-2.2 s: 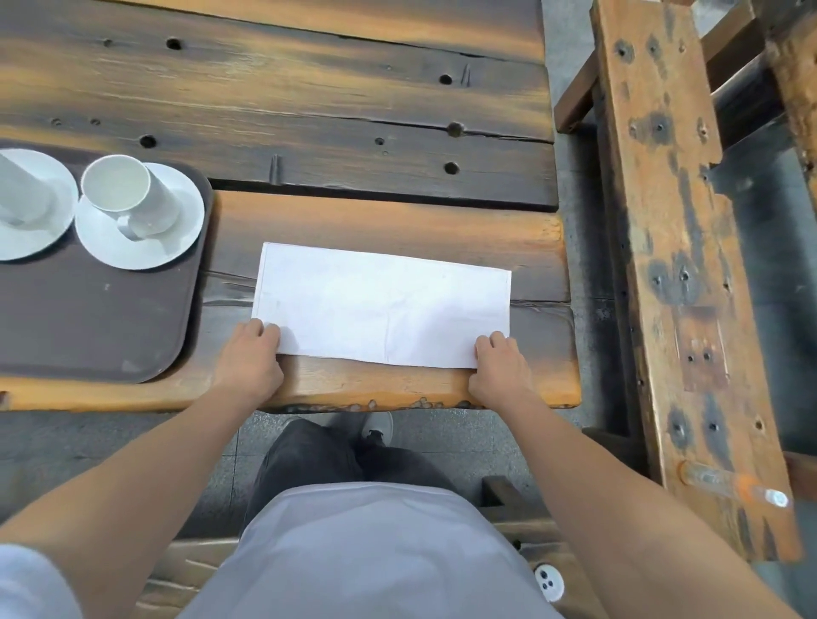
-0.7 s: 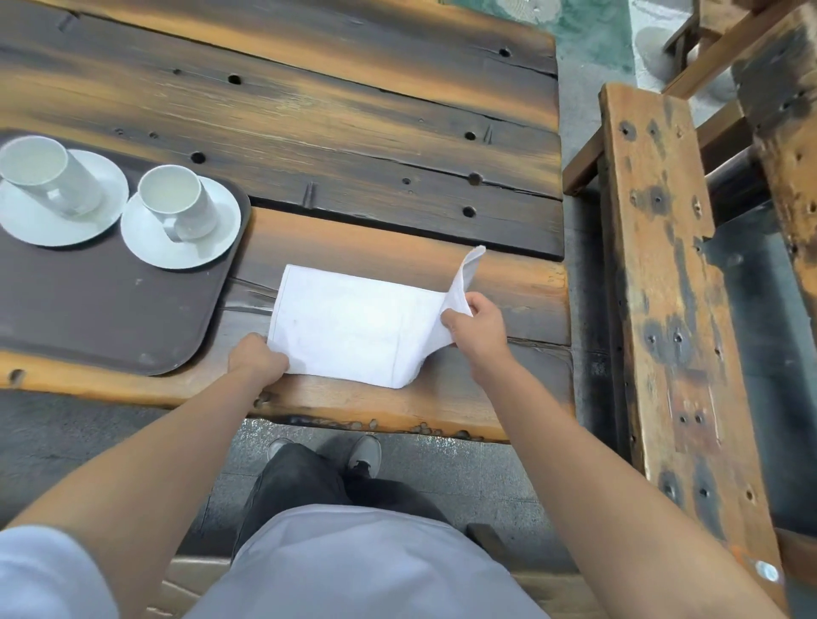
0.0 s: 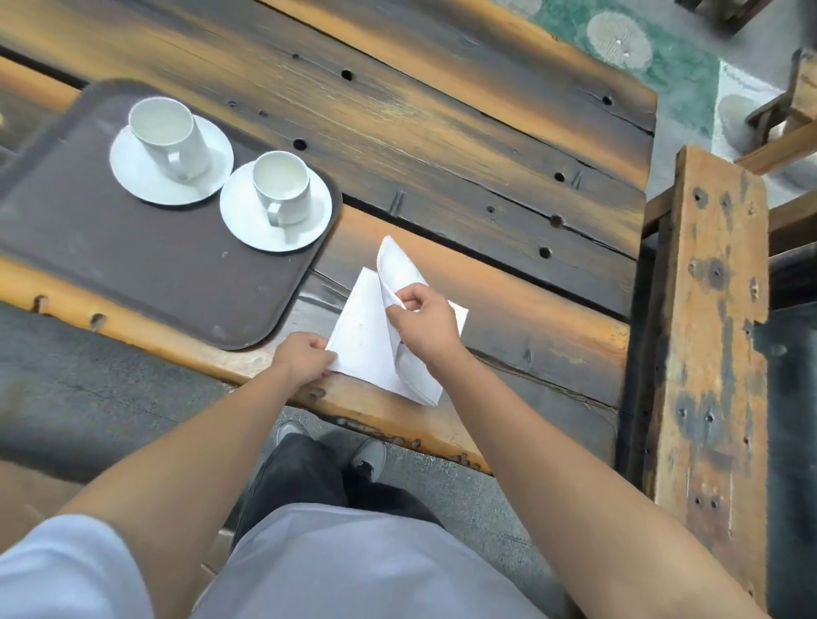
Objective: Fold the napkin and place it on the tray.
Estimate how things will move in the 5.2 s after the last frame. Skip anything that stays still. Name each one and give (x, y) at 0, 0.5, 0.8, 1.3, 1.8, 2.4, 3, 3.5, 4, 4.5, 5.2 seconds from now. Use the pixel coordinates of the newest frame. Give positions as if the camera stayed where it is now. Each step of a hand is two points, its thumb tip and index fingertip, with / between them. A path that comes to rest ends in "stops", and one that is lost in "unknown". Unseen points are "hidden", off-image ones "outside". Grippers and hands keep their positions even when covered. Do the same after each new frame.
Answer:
white cloth napkin: (389, 334) (391, 321) (393, 326) (393, 330) (398, 336) (406, 347) (403, 343) (404, 337) (414, 347) (427, 323) (422, 327)
left hand: (330, 358)/(330, 360) (330, 350)/(324, 351) (311, 351)/(330, 351) (331, 348)/(327, 351) (327, 358)/(324, 362) (343, 361)/(337, 360) (368, 315)/(350, 303) (380, 315)/(359, 297) (388, 328)/(379, 312) (372, 336)/(383, 320) (379, 301)/(380, 301)
right hand: (393, 309)/(393, 305) (355, 339)/(356, 335) (335, 357)/(340, 343) (339, 374)/(341, 355) (429, 408)/(420, 376) (448, 397)/(439, 383) (452, 340)/(467, 335) (449, 333)/(447, 317) (469, 354)/(455, 340) (478, 355)/(472, 343) (482, 347)/(483, 356)

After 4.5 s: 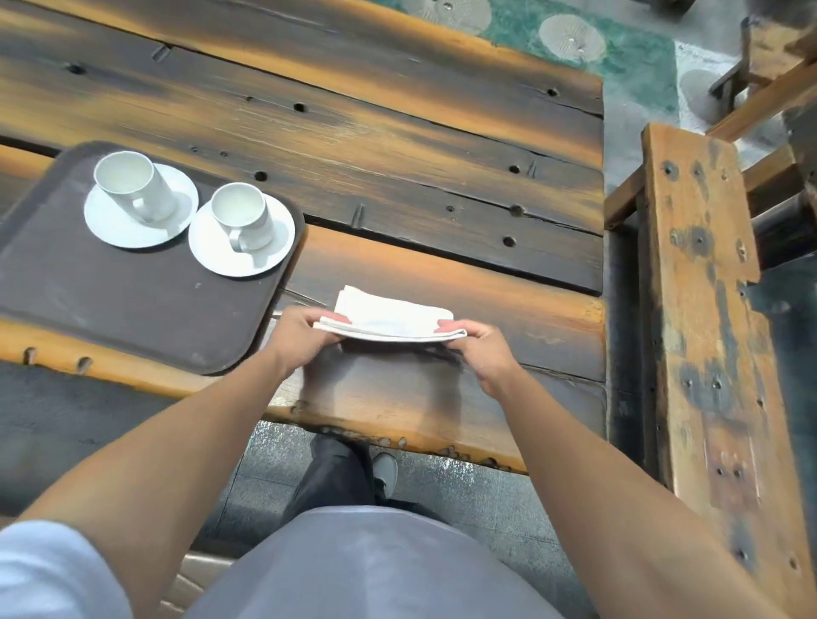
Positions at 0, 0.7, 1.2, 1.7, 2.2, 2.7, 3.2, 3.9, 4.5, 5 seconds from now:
white cloth napkin: (391, 320) (391, 326) (393, 334) (396, 332) (394, 325) (400, 330) (393, 340) (345, 350) (143, 309) (119, 319)
left hand: (339, 341)/(348, 324) (345, 307)/(347, 308) (341, 333)/(330, 332) (350, 313)/(337, 303) (391, 347)/(388, 312) (364, 338)/(366, 308) (361, 337)/(340, 349) (308, 362)/(310, 348) (90, 308)/(105, 301) (53, 314)/(57, 313)
right hand: (446, 345)/(435, 334) (452, 338)/(454, 346) (456, 348)/(450, 353) (451, 345)/(460, 336) (402, 351)/(406, 317) (428, 357)/(450, 318) (435, 350)/(456, 345) (390, 364)/(398, 359) (207, 327)/(209, 314) (191, 342)/(190, 334)

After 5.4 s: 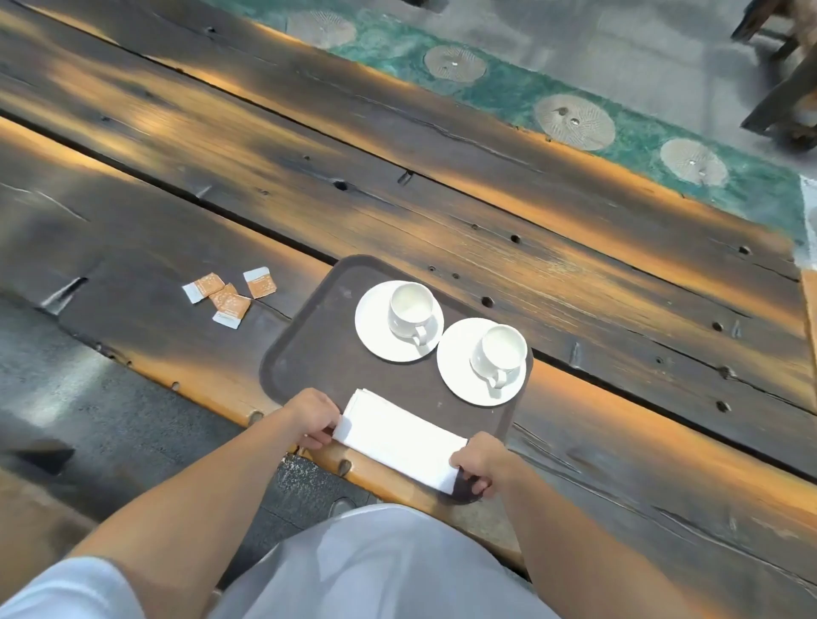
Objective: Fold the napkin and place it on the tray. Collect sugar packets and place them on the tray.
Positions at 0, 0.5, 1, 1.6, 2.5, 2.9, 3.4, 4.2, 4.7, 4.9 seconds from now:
white cloth napkin: (400, 440) (382, 449) stops
orange and white sugar packet: (232, 311) (232, 311) (232, 311) (232, 311) (183, 331) (98, 347) (90, 361) (121, 356) (116, 366) (119, 369)
left hand: (333, 417)/(339, 420) (280, 410)/(287, 415) (166, 362)/(173, 369) (126, 370)/(155, 331) (143, 326)/(151, 335) (101, 307)/(148, 332) (80, 311)/(129, 333) (127, 324)/(140, 338) (122, 335)/(134, 344) (124, 339)/(137, 348)
right hand: (461, 465)/(465, 471) (353, 410)/(358, 420) (252, 343)/(260, 354) (225, 314)/(236, 299) (192, 324)/(185, 323) (101, 335)/(94, 335) (92, 331)/(102, 323) (229, 312)/(230, 312) (229, 305)/(228, 295) (233, 310)/(231, 300)

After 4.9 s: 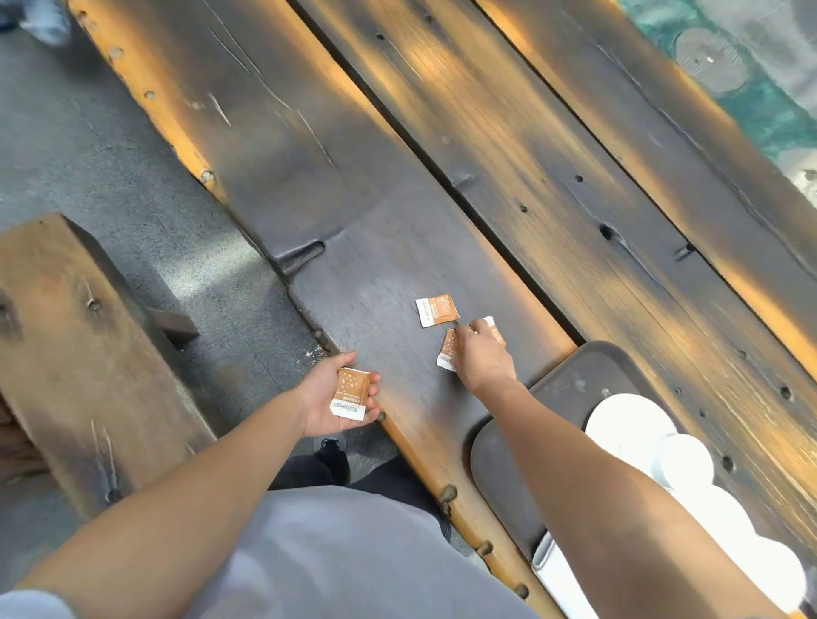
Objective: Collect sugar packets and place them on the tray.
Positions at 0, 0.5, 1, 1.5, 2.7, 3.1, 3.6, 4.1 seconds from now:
orange and white sugar packet: (351, 393) (346, 394) (353, 391) (338, 375) hidden hidden hidden hidden
orange and white sugar packet: (449, 350) (449, 368) (452, 384) (396, 395) (350, 402) (364, 401) (393, 381) (399, 366)
left hand: (361, 355)/(379, 381) (357, 355)/(377, 385) (367, 352)/(382, 385) (349, 337)/(366, 367) (377, 357)/(384, 390) (391, 357)/(396, 394) (409, 346)/(421, 381) (411, 334)/(424, 364)
right hand: (463, 356)/(459, 338) (472, 372)/(465, 360) (475, 390)/(465, 375) (416, 381)/(413, 379) (364, 383)/(365, 378) (378, 384)/(385, 379) (468, 356)/(467, 358) (485, 337)/(499, 330)

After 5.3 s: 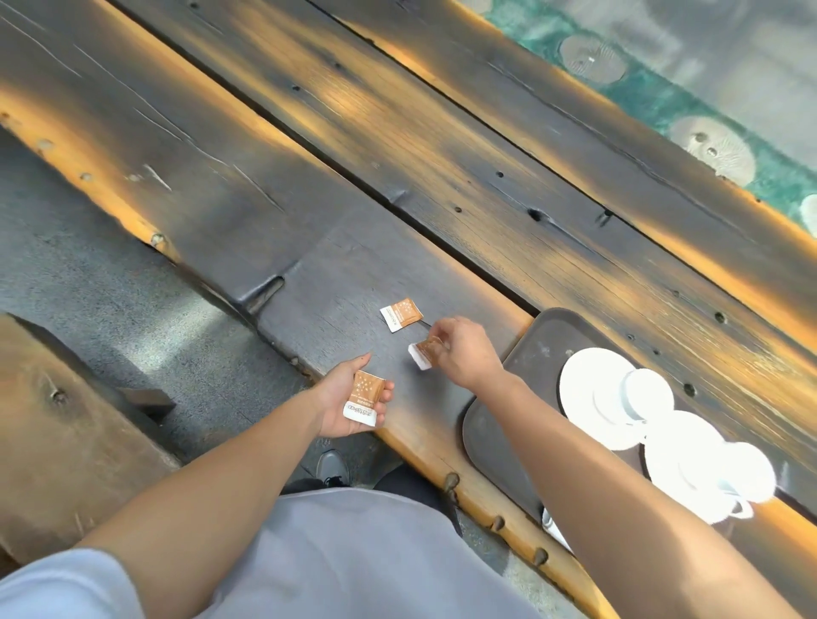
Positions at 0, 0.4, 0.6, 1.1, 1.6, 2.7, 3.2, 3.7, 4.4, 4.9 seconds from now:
orange and white sugar packet: (364, 397) (340, 397) (338, 411) hidden hidden hidden hidden hidden hidden hidden
orange and white sugar packet: (428, 352) (381, 391) (356, 399) (356, 413) (365, 410) (342, 359) (342, 356) (341, 359) (346, 391) hidden
orange and white sugar packet: (401, 314) (401, 314) (401, 314) (401, 314) (401, 314) (399, 313) (399, 317) (403, 327) (377, 390) (342, 400)
left hand: (373, 357)/(391, 390) (346, 356)/(372, 391) (350, 359)/(375, 393) (376, 375)/(383, 399) (386, 366)/(394, 400) (344, 317)/(370, 346) (344, 315)/(370, 343) (336, 308)/(367, 346) (349, 339)/(384, 385) (343, 337)/(368, 386)
right hand: (438, 342)/(432, 343) (383, 368)/(380, 372) (356, 376)/(352, 377) (353, 390)/(351, 392) (362, 391)/(371, 379) (399, 310)/(414, 303) (400, 315)/(410, 308) (413, 324)/(408, 320) (376, 378)/(374, 380) (346, 391)/(345, 390)

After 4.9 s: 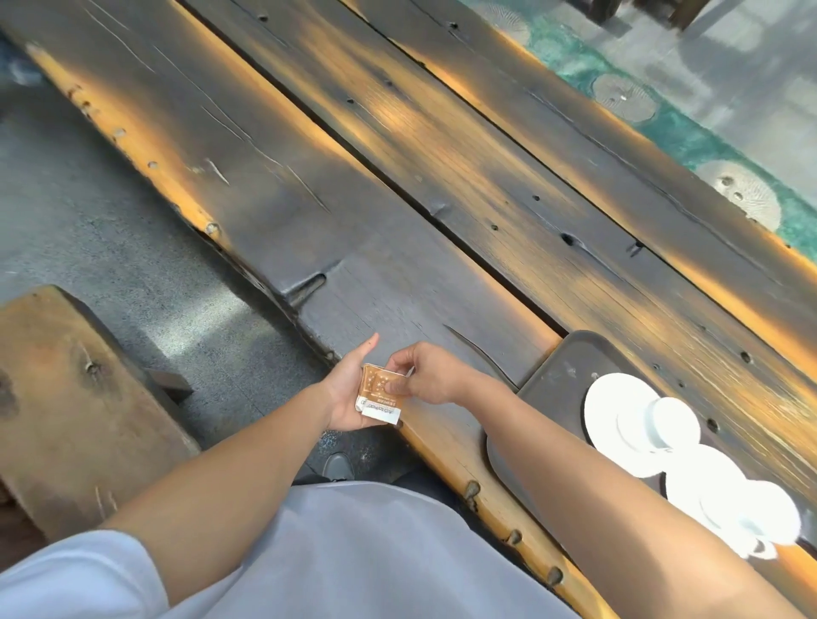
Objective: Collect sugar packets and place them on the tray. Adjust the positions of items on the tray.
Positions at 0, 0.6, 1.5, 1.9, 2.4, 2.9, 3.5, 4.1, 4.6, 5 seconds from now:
orange and white sugar packet: (380, 394) (382, 392) (434, 409) (522, 421) (564, 394) (577, 375) (570, 380) stops
left hand: (386, 335)/(406, 384) (394, 337)/(406, 376) (449, 371)/(467, 408) (510, 417)/(518, 420) (554, 391)/(555, 392) (565, 368)/(559, 381) (564, 369)/(553, 372) (557, 371)/(550, 370) (541, 454)/(537, 459) (600, 496)/(589, 497)
right hand: (387, 385)/(385, 385) (383, 383)/(386, 372) (429, 408)/(442, 396) (519, 417)/(530, 414) (576, 403)/(563, 411) (594, 382)/(590, 390) (593, 390)/(587, 384) (595, 403)/(597, 416) (599, 503)/(599, 518) (657, 560)/(653, 566)

